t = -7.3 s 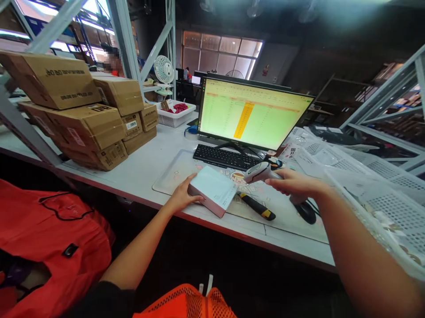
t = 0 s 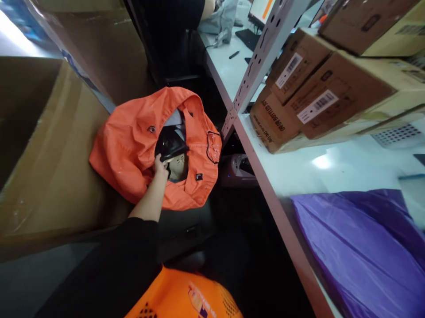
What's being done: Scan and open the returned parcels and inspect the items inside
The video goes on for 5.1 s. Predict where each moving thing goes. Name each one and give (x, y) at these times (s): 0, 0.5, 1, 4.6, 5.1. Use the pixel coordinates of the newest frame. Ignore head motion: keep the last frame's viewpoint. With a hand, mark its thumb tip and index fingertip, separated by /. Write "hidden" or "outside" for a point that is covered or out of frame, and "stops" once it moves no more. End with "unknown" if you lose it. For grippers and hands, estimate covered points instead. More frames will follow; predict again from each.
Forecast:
purple mailer bag: (365, 256) (377, 254) (395, 296) outside outside
bundle of mailers topped by a black one: (171, 146) (174, 164) (189, 178) (337, 203) (337, 203)
left hand: (160, 155)/(160, 155) (151, 182)/(150, 185) (160, 213)/(165, 210) unknown

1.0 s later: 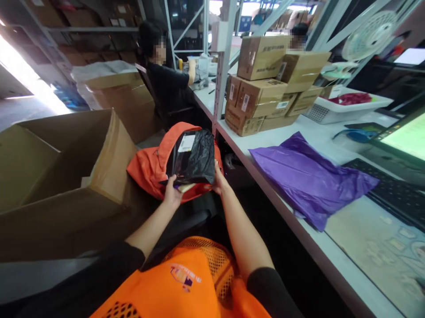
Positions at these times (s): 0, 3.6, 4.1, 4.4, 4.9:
purple mailer bag: (309, 178) (322, 180) (336, 193) (336, 198) (336, 198)
bundle of mailers topped by a black one: (193, 159) (279, 150) stops
right hand: (216, 162)/(205, 168) (294, 194)/(298, 183) (319, 219)/(320, 208) outside outside

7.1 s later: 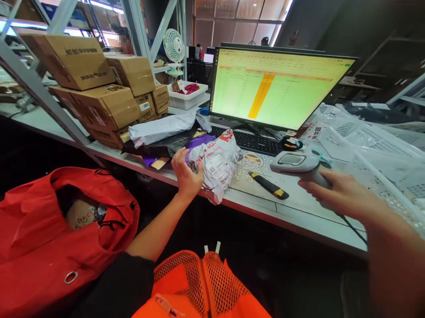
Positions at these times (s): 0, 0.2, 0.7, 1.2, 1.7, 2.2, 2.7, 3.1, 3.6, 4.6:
gray barcode scanner: (299, 166) (284, 180) (260, 180) (251, 180) (248, 180) (249, 177) (294, 172) (297, 172) stops
black and yellow utility knife: (269, 185) (269, 185) (269, 185) (269, 185) (269, 185) (269, 185) (269, 185) (269, 185) (269, 185) (293, 182)
white mailer with red print: (216, 163) (215, 157) (212, 158) (212, 158) (212, 158) (211, 160) (211, 163) (209, 165) (210, 164) (244, 173)
left hand: (205, 162)/(195, 149) (228, 183)/(235, 183) (220, 187)/(227, 164) (220, 188)/(225, 166) (219, 189)/(226, 165) (219, 191)/(226, 164) (217, 202)/(223, 176) (208, 203)/(222, 180) (210, 204)/(222, 179) (206, 141)/(209, 149)
right hand: (297, 181)/(306, 185) (287, 198)/(292, 195) (266, 193)/(262, 189) (257, 191)/(257, 190) (254, 190)/(257, 190) (255, 189)/(255, 188) (291, 178)/(299, 178) (269, 155)/(269, 148) (263, 154)/(263, 147) (286, 185)/(281, 175)

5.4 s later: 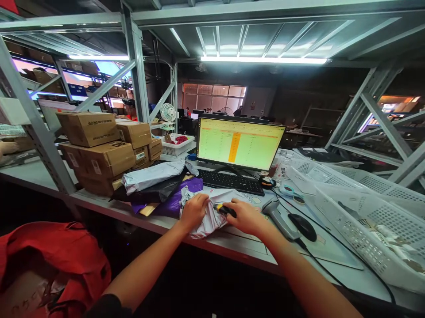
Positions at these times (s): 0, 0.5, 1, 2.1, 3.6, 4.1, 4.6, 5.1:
black and yellow utility knife: (226, 210) (258, 208) (263, 218) (259, 229) stops
white mailer with red print: (216, 212) (211, 213) (211, 214) (205, 216) hidden hidden hidden hidden
cream and white beauty pouch: hidden hidden hidden hidden (176, 183) (198, 191) (218, 212) (206, 216)
left hand: (207, 200)/(209, 201) (203, 210)/(204, 215) (217, 208)/(210, 203) (191, 177)/(191, 176) (163, 187)/(166, 182) (192, 191)/(191, 186) unknown
right hand: (227, 215)/(221, 208) (254, 210)/(249, 202) (259, 221)/(258, 214) (217, 273)/(216, 254) unknown

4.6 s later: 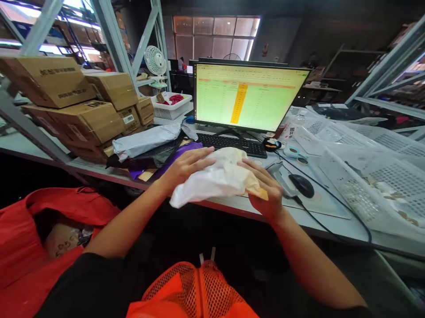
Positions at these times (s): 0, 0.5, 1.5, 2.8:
gray barcode scanner: (279, 176) (279, 176) (279, 176) (262, 162)
cream and white beauty pouch: (218, 177) (209, 182) (209, 187) hidden
right hand: (241, 186)/(233, 173) (226, 213)/(214, 209) (220, 157)/(228, 162) (257, 172)/(266, 175)

